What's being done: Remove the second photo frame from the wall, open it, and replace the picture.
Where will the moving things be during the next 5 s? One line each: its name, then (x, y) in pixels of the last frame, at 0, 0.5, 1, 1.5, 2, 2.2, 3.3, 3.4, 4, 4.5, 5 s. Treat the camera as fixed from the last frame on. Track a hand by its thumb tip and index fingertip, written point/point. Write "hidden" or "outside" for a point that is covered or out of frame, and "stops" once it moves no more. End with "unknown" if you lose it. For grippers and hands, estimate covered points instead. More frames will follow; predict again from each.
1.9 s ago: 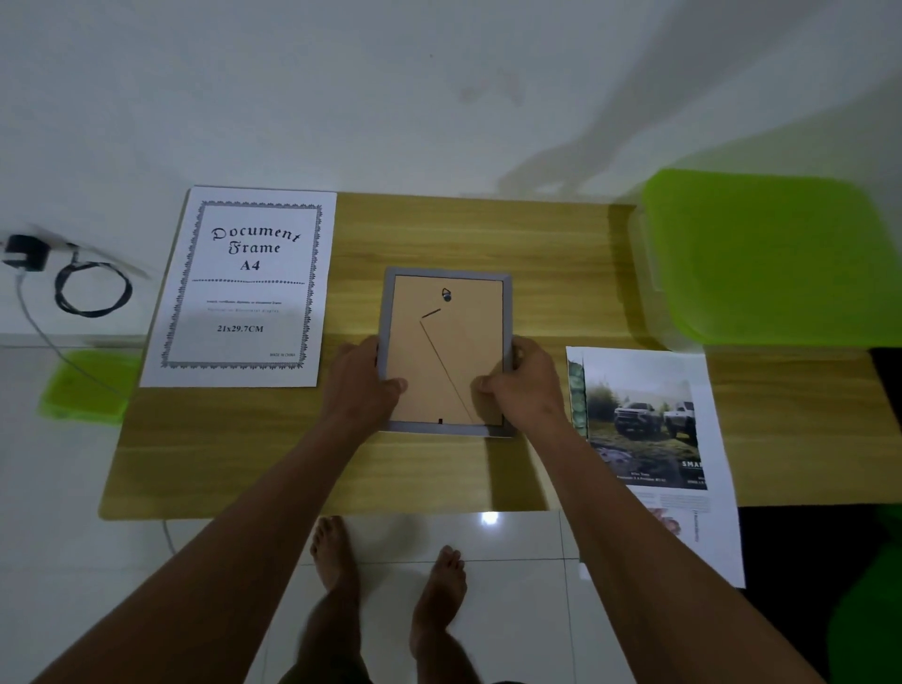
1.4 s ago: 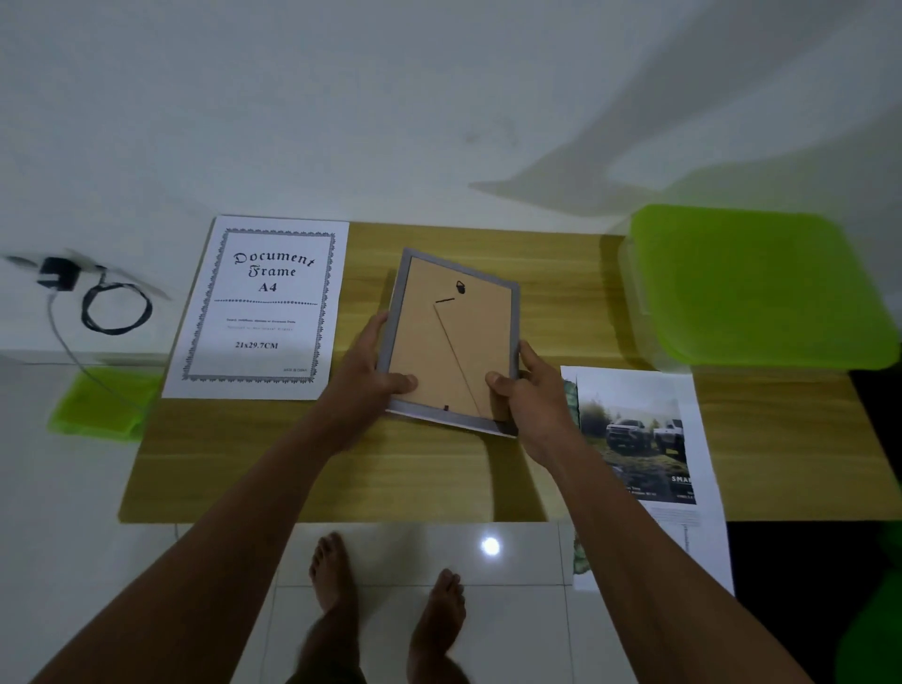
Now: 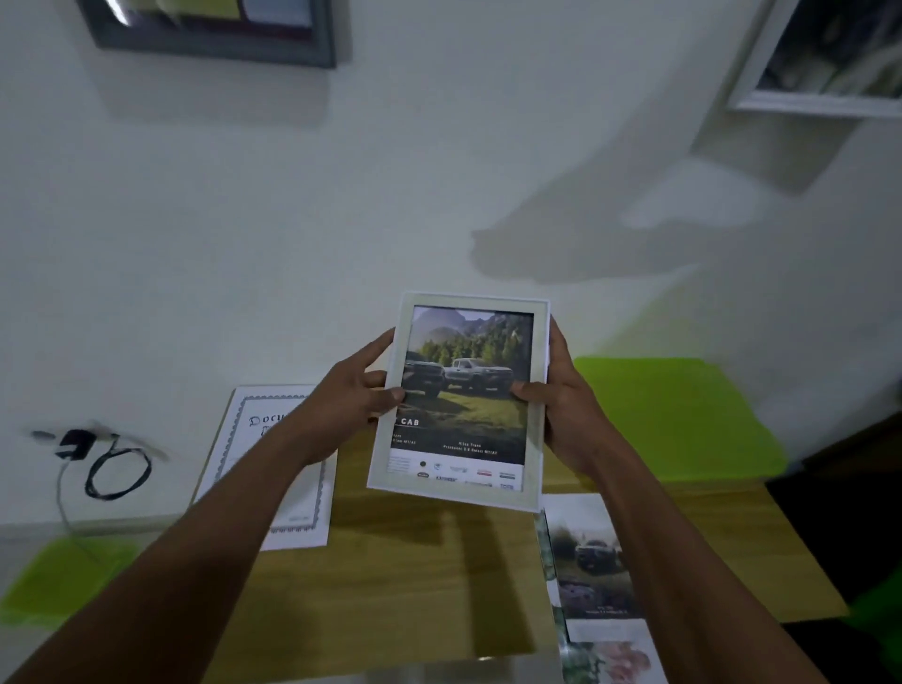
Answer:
small photo frame with pickup trucks picture: (462, 399) (498, 176) outside outside outside outside outside outside outside outside outside
left hand: (405, 390)/(404, 326) (419, 183)/(394, 46) outside outside outside outside outside outside outside outside outside
right hand: (515, 390)/(534, 313) (582, 159)/(629, 58) outside outside outside outside outside outside outside outside outside

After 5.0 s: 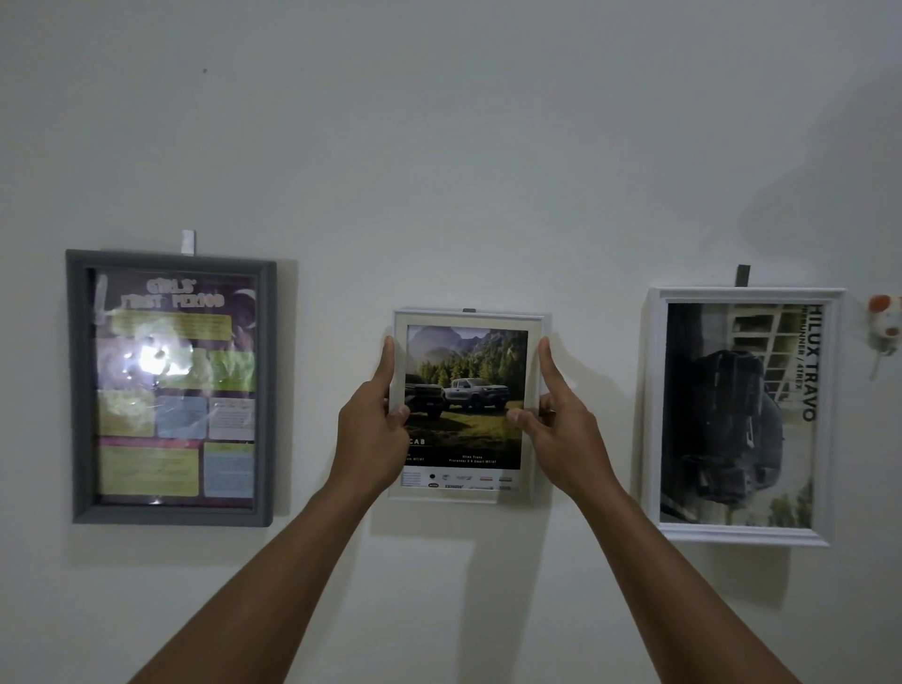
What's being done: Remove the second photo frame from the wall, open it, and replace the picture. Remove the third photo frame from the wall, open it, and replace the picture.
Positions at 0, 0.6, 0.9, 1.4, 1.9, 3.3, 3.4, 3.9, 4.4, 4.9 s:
white A4 photo frame: (743, 416) (743, 416) (743, 416) (743, 416) (743, 416) (738, 413) (735, 412) (763, 384) (630, 549) outside
Hilux Travo car picture: (741, 416) (741, 416) (741, 416) (741, 416) (741, 416) (739, 414) (736, 413) (763, 384) (631, 550) outside
left hand: (401, 405)/(382, 334) (399, 413)/(384, 340) (405, 413)/(386, 343) (405, 412)/(386, 342) (408, 413)/(383, 342) (683, 442)/(653, 390) (680, 441)/(655, 392) (685, 411)/(665, 342) (516, 572)/(499, 472) outside
right hand: (514, 402)/(550, 333) (518, 409)/(549, 355) (518, 407)/(551, 357) (521, 412)/(553, 361) (525, 407)/(557, 361) (810, 441)/(833, 403) (810, 442)/(825, 402) (851, 425)/(879, 357) (760, 611)/(786, 488) outside

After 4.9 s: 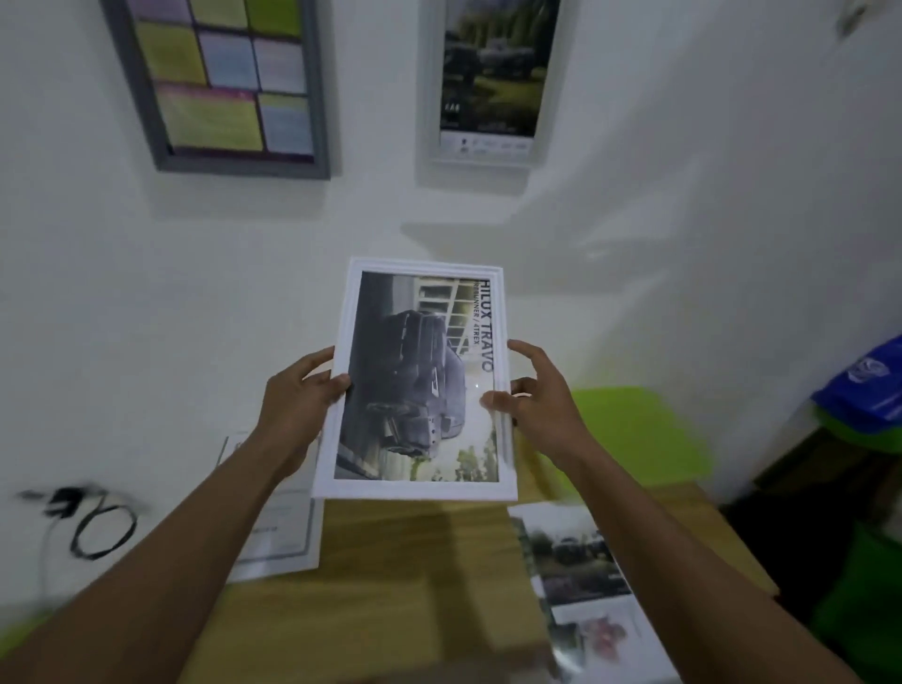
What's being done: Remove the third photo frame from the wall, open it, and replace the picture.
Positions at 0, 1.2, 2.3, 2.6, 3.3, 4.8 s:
white A4 photo frame: (421, 378) (436, 475) (418, 502) (417, 493) (419, 492) (410, 493)
brown backing board: hidden (437, 474) (418, 500) (418, 496) (418, 491) (411, 488)
left hand: (347, 375)/(341, 349) (398, 470)/(377, 443) (381, 502)/(367, 482) (402, 568)/(357, 495) (392, 510)/(360, 488) (380, 492)/(356, 464)
right hand: (487, 400)/(503, 346) (470, 455)/(463, 428) (450, 475)/(456, 458) (412, 450)/(417, 448) (418, 432)/(421, 442) (447, 458)/(458, 440)

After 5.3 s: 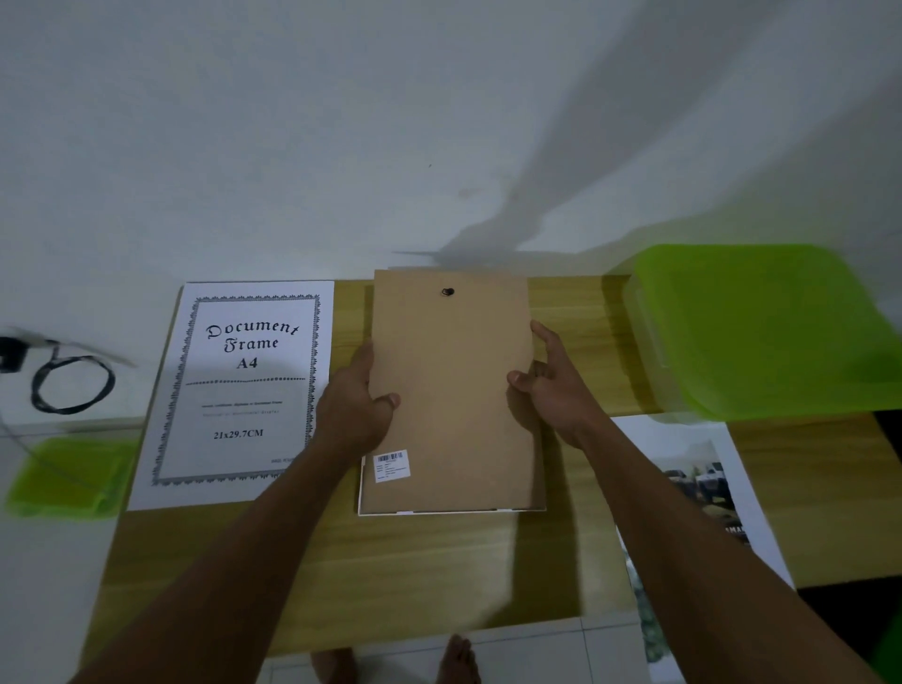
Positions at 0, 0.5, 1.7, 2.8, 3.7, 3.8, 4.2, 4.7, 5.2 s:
brown backing board: (452, 388) (448, 387) (459, 378) (747, 347) (754, 340) stops
left hand: (397, 393)/(364, 336) (385, 389)/(363, 336) (386, 369)/(372, 313) (722, 335)/(687, 296) (484, 396)/(465, 374) (451, 417)/(426, 388) (412, 439)/(386, 403) (406, 441)/(387, 422) (400, 427)/(383, 402)
right hand: (513, 378)/(529, 326) (504, 368)/(522, 330) (529, 369)/(542, 323) (811, 342)/(809, 334) (591, 377)/(592, 351) (553, 398)/(554, 377) (498, 440)/(523, 408) (484, 434)/(526, 405) (493, 430)/(515, 394)

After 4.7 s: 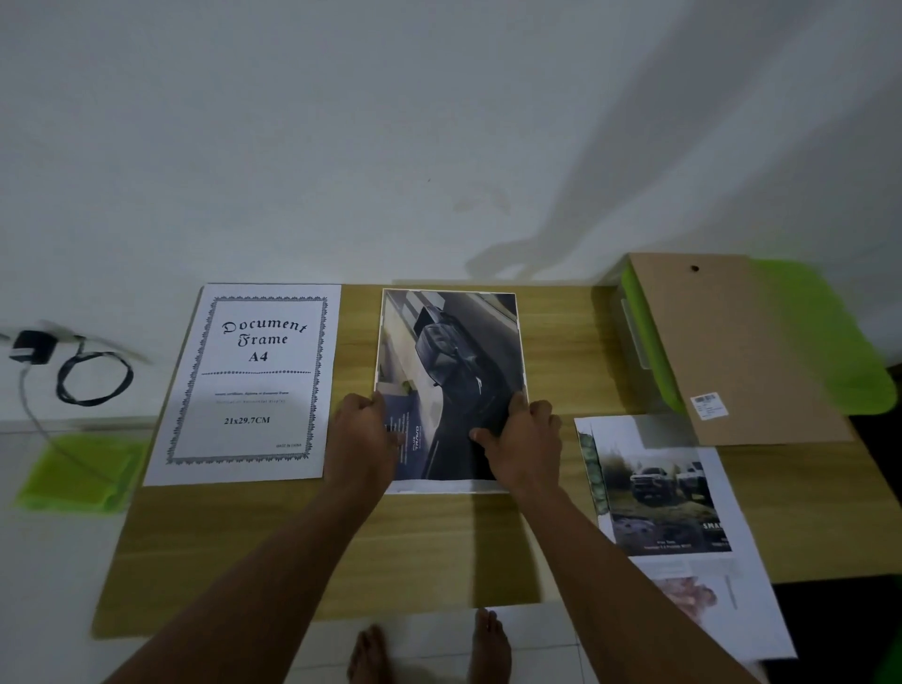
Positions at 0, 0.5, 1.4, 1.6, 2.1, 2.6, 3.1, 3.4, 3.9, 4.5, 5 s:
Hilux Travo car picture: (451, 385) (447, 384) (442, 379) (445, 371) (446, 377) (452, 336) (491, 349) (551, 438) (606, 560) (647, 543) (656, 540)
left hand: (401, 431)/(384, 412) (396, 416)/(381, 393) (387, 395)/(377, 391) (381, 394)/(373, 389) (383, 387)/(371, 379) (395, 370)/(393, 337) (430, 344)/(397, 293) (472, 427)/(460, 345) (560, 563)/(534, 485) (621, 549)/(596, 496) (643, 549)/(611, 488)
right hand: (475, 427)/(515, 401) (483, 423)/(505, 391) (479, 402)/(498, 398) (479, 394)/(503, 390) (498, 379)/(517, 372) (503, 305)/(526, 300) (599, 319)/(593, 281) (664, 410)/(685, 350) (694, 552)/(685, 501) (735, 532)/(732, 493) (714, 536)/(720, 491)

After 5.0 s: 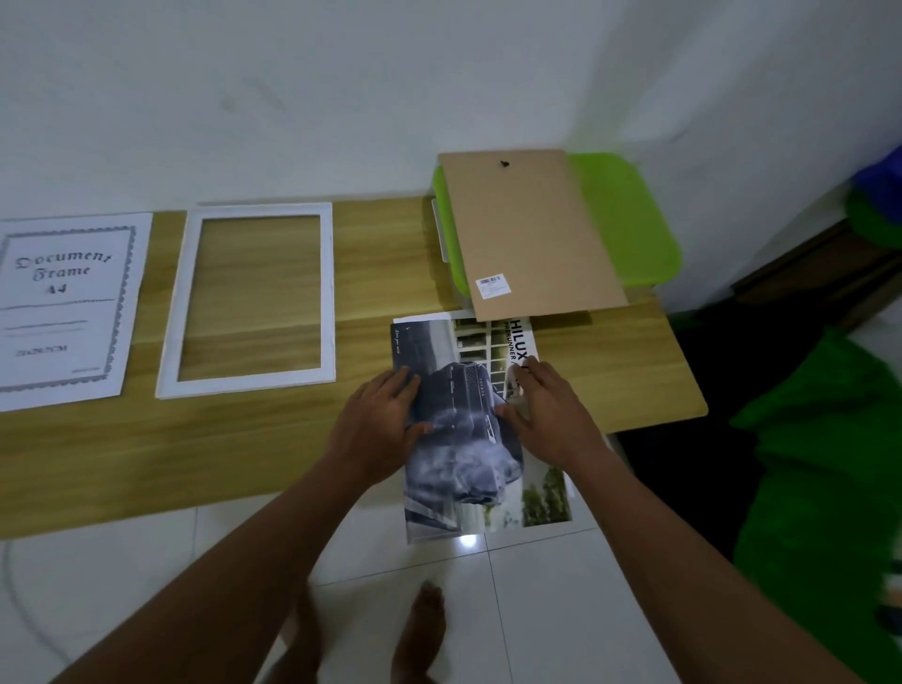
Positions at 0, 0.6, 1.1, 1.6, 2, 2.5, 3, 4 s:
Hilux Travo car picture: (475, 423) (507, 404) stops
Document Frame A4 paper sheet: (59, 307) (59, 307) (59, 307) (56, 309) (21, 299) outside (180, 281) (257, 294)
left hand: (429, 420)/(410, 373) (207, 339)/(195, 309) outside outside outside outside (93, 276)/(87, 240) (206, 291)/(187, 260)
right hand: (499, 403)/(515, 367) (299, 327)/(318, 300) (82, 320)/(109, 315) (89, 325)/(119, 307) (76, 297)/(81, 283) outside (248, 233)/(241, 213) (276, 277)/(303, 248)

